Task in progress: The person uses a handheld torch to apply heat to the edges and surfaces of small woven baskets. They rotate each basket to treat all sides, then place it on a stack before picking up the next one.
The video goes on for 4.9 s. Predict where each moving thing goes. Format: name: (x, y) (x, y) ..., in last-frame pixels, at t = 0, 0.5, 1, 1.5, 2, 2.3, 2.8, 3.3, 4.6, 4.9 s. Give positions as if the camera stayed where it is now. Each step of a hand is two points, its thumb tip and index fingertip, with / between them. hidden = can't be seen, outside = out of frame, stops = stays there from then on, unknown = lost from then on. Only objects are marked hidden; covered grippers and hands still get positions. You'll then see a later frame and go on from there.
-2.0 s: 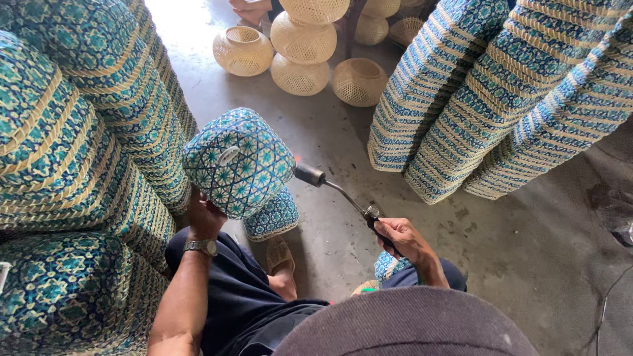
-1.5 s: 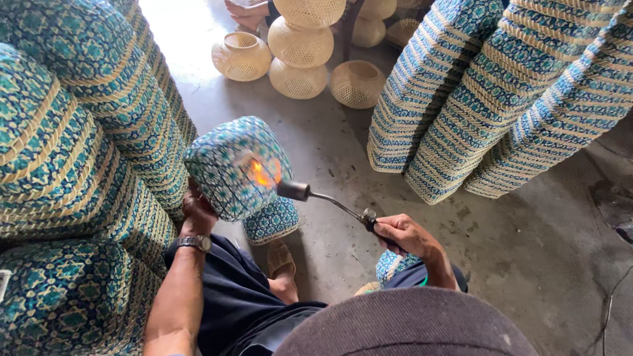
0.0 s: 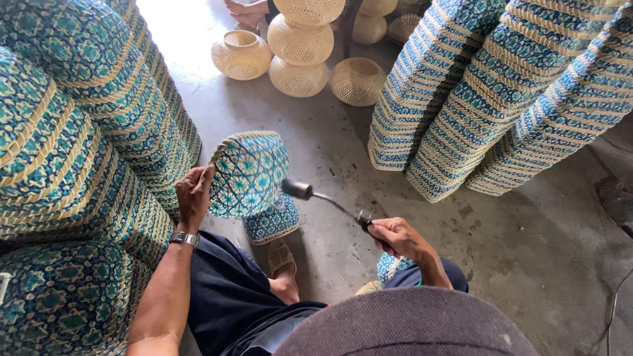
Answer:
handheld gas torch: (343, 209) (337, 196) (326, 195) (339, 210) (344, 210) (347, 184) (355, 210) (332, 193) (357, 177) (356, 180)
blue patterned woven basket: (247, 175) (255, 188) (267, 188) (247, 176) (246, 168) (252, 176) (246, 170) (267, 178) (24, 294) (41, 286)
left hand: (211, 166)/(212, 171) (233, 178)/(230, 183) (242, 185)/(250, 189) (220, 185)/(227, 181) (202, 172)/(207, 169) (217, 171)/(223, 170) (197, 174)/(202, 173) (239, 175)/(245, 174) outside outside
right hand: (373, 225)/(377, 240) (369, 215)/(368, 227) (356, 221)/(352, 225) (366, 232)/(370, 246) (378, 230)/(384, 245) (380, 212)/(385, 227) (388, 229)/(394, 246) (370, 211)/(372, 223) (387, 208)/(385, 209) (386, 209)/(383, 204)

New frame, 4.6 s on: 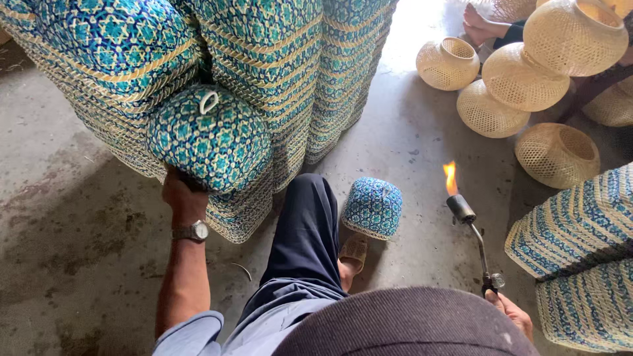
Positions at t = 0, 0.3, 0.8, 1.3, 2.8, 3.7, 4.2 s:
handheld gas torch: (480, 244) (475, 245) (473, 244) (463, 247) (523, 267) (534, 282) (479, 265)
blue patterned woven basket: (210, 138) (217, 140) (227, 148) (227, 148) hidden hidden hidden
blue patterned woven basket: (445, 344) (445, 344) (445, 344) (445, 344) (445, 344) (459, 260) (439, 180)
left hand: (166, 163)/(175, 148) (175, 162)/(170, 160) (214, 121)/(182, 98) (215, 107)/(209, 106) (414, 301)/(422, 294) (419, 277)/(420, 277) (406, 204)/(412, 193)
right hand: (490, 294)/(484, 293) (487, 294)/(484, 287) (486, 294)/(485, 287) (476, 294)/(478, 288) (506, 294)/(497, 299) (508, 312)/(498, 319) (492, 311)/(482, 321)

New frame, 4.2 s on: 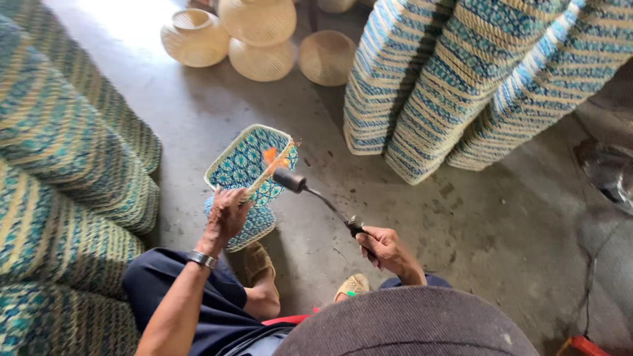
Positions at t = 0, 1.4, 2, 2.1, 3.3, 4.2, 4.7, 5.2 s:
handheld gas torch: (329, 205) (337, 204) (349, 199) (350, 199) (331, 214) (336, 197) (329, 192) (314, 208)
blue patterned woven basket: (251, 166) (195, 225) (199, 208) (201, 206) (215, 170) (212, 195) (218, 205) (226, 198)
left hand: (251, 203)/(246, 191) (148, 182)/(152, 187) (130, 193)/(156, 188) (136, 195)/(161, 189) (219, 205)/(191, 196) (161, 186)/(174, 192) (179, 188)/(186, 189) (199, 197)/(211, 190)
right hand: (361, 230)/(363, 242) (384, 225)/(384, 238) (392, 224)/(393, 239) (391, 224)/(394, 239) (372, 231)/(373, 244) (370, 221)/(377, 240) (364, 219)/(366, 233) (357, 231)/(355, 238)

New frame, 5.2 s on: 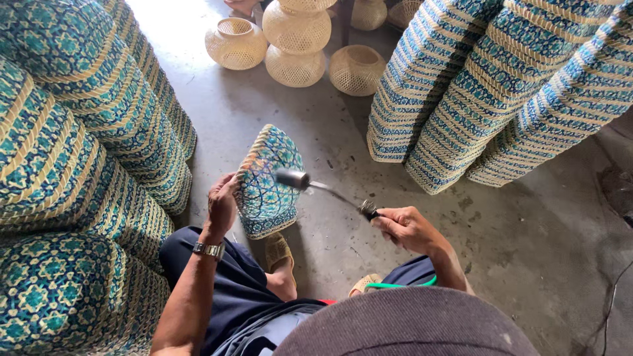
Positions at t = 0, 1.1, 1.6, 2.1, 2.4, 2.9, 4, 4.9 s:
handheld gas torch: (339, 196) (333, 200) (350, 200) (358, 203) (376, 190) (344, 190) (354, 161) (332, 165)
blue patterned woven basket: (268, 174) (264, 169) (258, 167) (258, 161) (259, 161) (250, 157) (269, 162) (274, 166)
left hand: (233, 179)/(244, 175) (243, 181)/(248, 175) (217, 179)/(227, 170) (208, 174)/(217, 165) (205, 163)/(215, 157) (258, 180)/(261, 170) (273, 225)/(278, 219) (288, 231)/(294, 219)
right hand: (379, 220)/(376, 227) (371, 224)/(368, 232) (380, 228)/(384, 243) (391, 228)/(394, 244) (404, 220)/(405, 238) (379, 222)/(381, 232) (378, 187)/(386, 201) (348, 198)/(350, 197)

